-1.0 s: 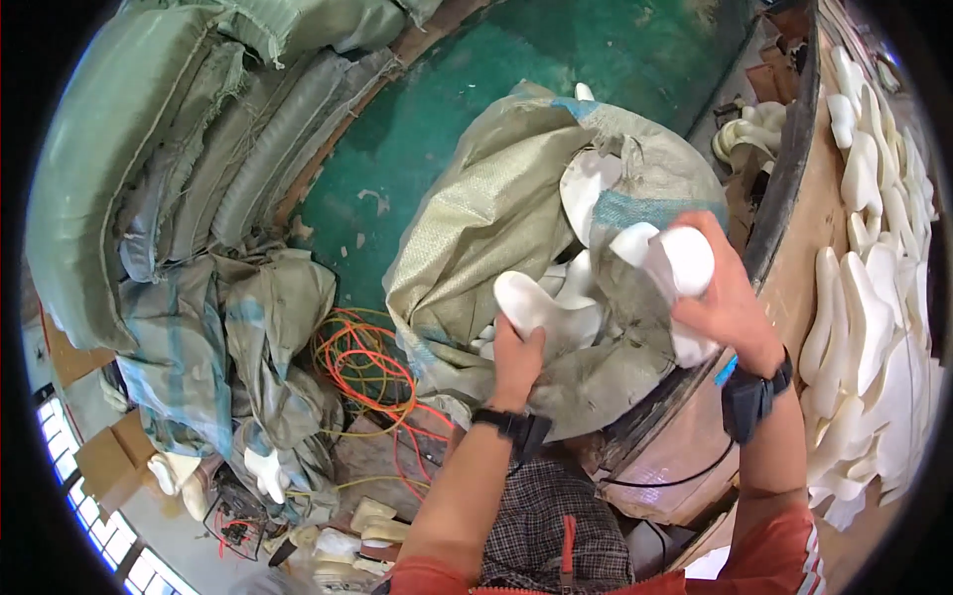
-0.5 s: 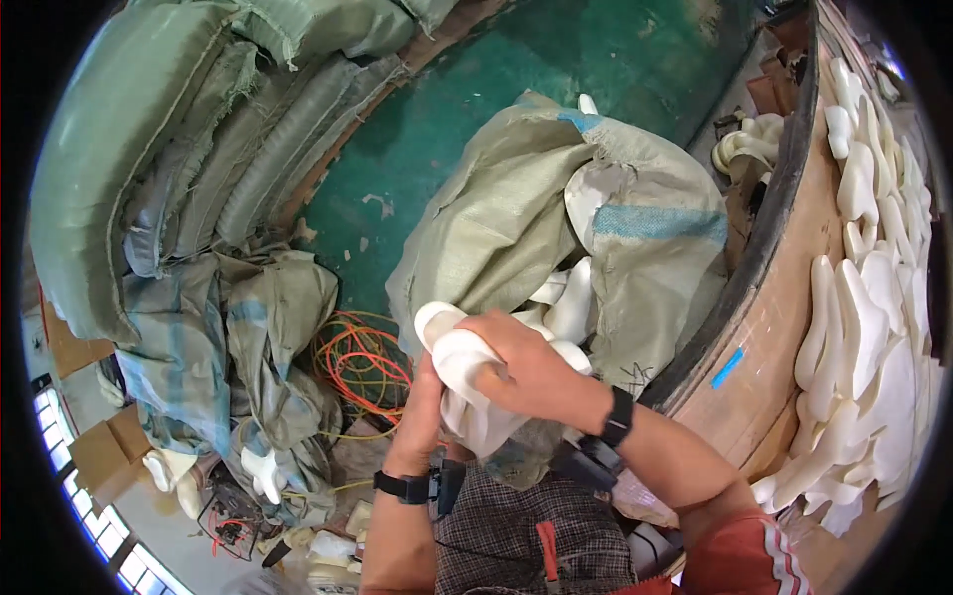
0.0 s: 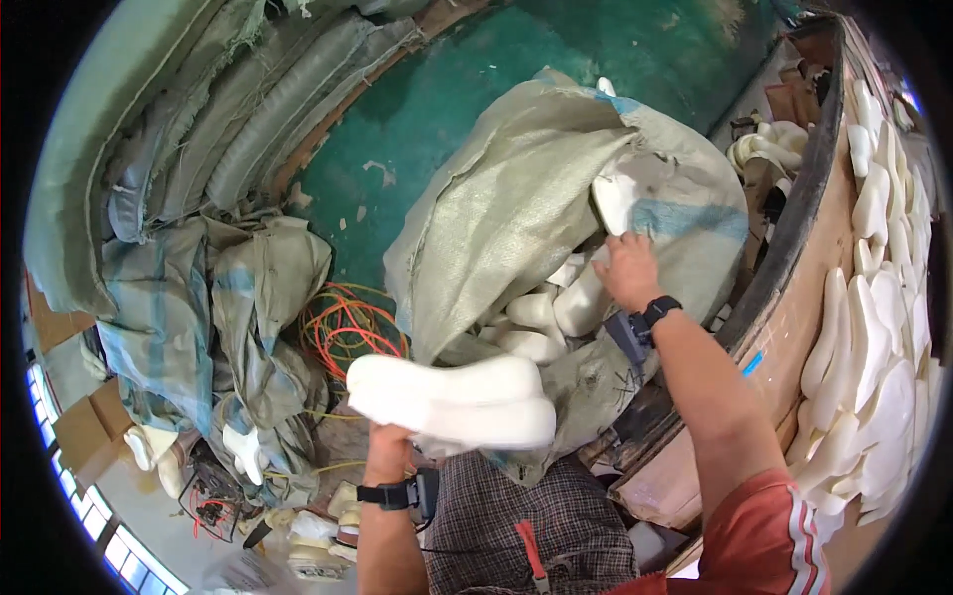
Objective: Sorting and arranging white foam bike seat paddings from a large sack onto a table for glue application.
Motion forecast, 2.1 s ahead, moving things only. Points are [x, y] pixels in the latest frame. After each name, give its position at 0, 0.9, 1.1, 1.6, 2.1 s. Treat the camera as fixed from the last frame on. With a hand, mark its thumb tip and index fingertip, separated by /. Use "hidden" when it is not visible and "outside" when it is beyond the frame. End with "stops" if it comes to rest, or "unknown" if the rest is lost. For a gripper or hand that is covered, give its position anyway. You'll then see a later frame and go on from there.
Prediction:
stack of white foam seat paddings: [454, 402] [543, 479] [552, 488] [533, 436] [544, 424]
white foam seat padding: [582, 299] [577, 318] [531, 406] [545, 387] [554, 384]
left hand: [416, 413]/[409, 378] [515, 494]/[527, 430] [533, 507]/[550, 445] [521, 437]/[509, 386] [530, 432]/[525, 388]
right hand: [595, 263]/[611, 244] [628, 345]/[620, 321] [584, 437]/[560, 413] [567, 276]/[579, 245] [568, 313]/[553, 295]

